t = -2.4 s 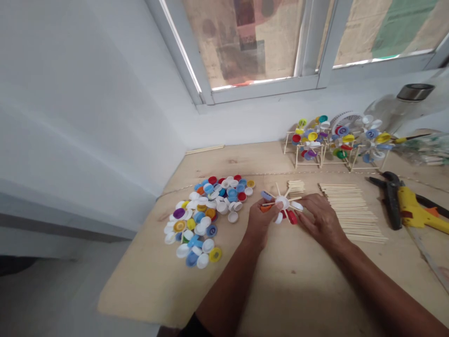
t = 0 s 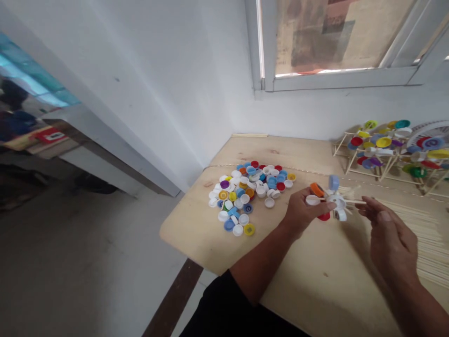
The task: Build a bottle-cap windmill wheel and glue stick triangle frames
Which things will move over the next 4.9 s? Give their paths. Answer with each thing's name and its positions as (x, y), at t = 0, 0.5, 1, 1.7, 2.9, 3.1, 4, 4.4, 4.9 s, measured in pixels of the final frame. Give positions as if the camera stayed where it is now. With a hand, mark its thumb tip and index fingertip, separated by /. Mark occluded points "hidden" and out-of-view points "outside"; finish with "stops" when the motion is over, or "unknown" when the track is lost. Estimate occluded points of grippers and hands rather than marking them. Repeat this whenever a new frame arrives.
partly built bottle-cap windmill wheel: (334, 201) (275, 177) (240, 179) (271, 171) (321, 206) (321, 206) (311, 214) (307, 203) (313, 207)
blue, white and yellow bottle-cap wheel: (237, 220) (229, 220) (258, 202) (291, 181) (279, 182) stops
left hand: (341, 207)/(327, 203) (270, 178)/(269, 175) (236, 184)/(236, 180) (268, 170)/(267, 169) (321, 209)/(318, 204) (321, 209)/(318, 204) (311, 213)/(313, 207) (305, 202)/(309, 201) (310, 207)/(311, 204)

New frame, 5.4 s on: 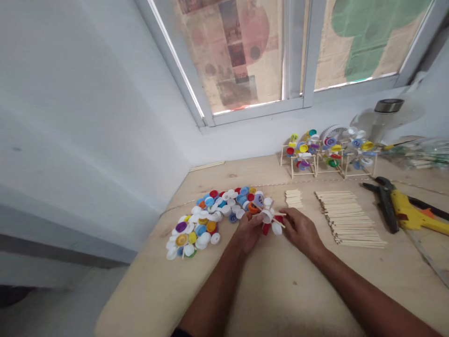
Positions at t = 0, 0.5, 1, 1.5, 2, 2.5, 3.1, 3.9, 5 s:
partly built bottle-cap windmill wheel: (267, 215) (266, 214) (269, 214) (269, 214) (258, 207) (261, 209) (263, 211) (263, 208) (268, 212)
red bottle cap: (279, 220) hidden hidden hidden (281, 211) (282, 209) (279, 212) (289, 202) (286, 210)
left hand: (263, 218)/(267, 214) (263, 217)/(266, 212) (265, 217)/(266, 212) (266, 216)/(265, 213) (253, 208)/(254, 205) (260, 210)/(258, 208) (262, 211)/(260, 210) (268, 214)/(262, 210) (272, 219)/(264, 202)
right hand: (285, 219)/(279, 214) (279, 226)/(274, 219) (280, 227)/(275, 223) (279, 226)/(275, 222) (283, 217)/(285, 219) (286, 215)/(284, 213) (284, 217)/(281, 216) (294, 208)/(292, 206) (288, 215)/(285, 212)

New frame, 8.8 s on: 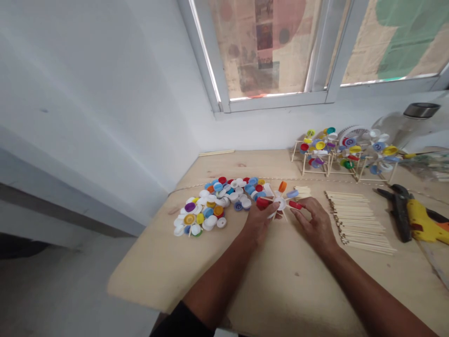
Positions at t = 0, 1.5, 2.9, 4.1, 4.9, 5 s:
red bottle cap: (295, 205) (298, 203) (284, 215) stops
right hand: (294, 211)/(293, 207) (298, 208)/(296, 205) (295, 208)/(292, 212) (297, 208)/(294, 214) (419, 195)/(408, 192) (448, 212)/(439, 207)

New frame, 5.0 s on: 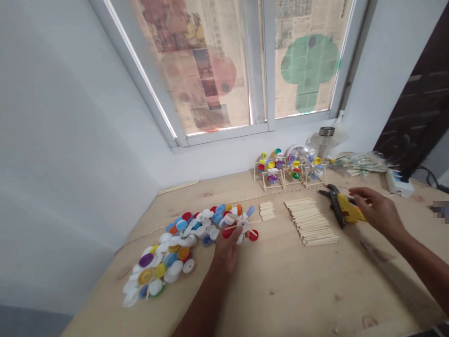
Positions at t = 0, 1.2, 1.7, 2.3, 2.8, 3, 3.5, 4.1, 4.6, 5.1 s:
yellow hot glue gun: (349, 208) (349, 212) (349, 187) (299, 201) (286, 215) (284, 217) stops
right hand: (354, 196)/(351, 194) (364, 221)/(357, 213) (343, 194)/(338, 193) (295, 209)/(288, 207) (281, 225)/(279, 229) (279, 227)/(276, 230) (275, 227)/(274, 229) (273, 232)/(274, 234) (273, 229)/(272, 232) (274, 229)/(274, 228)

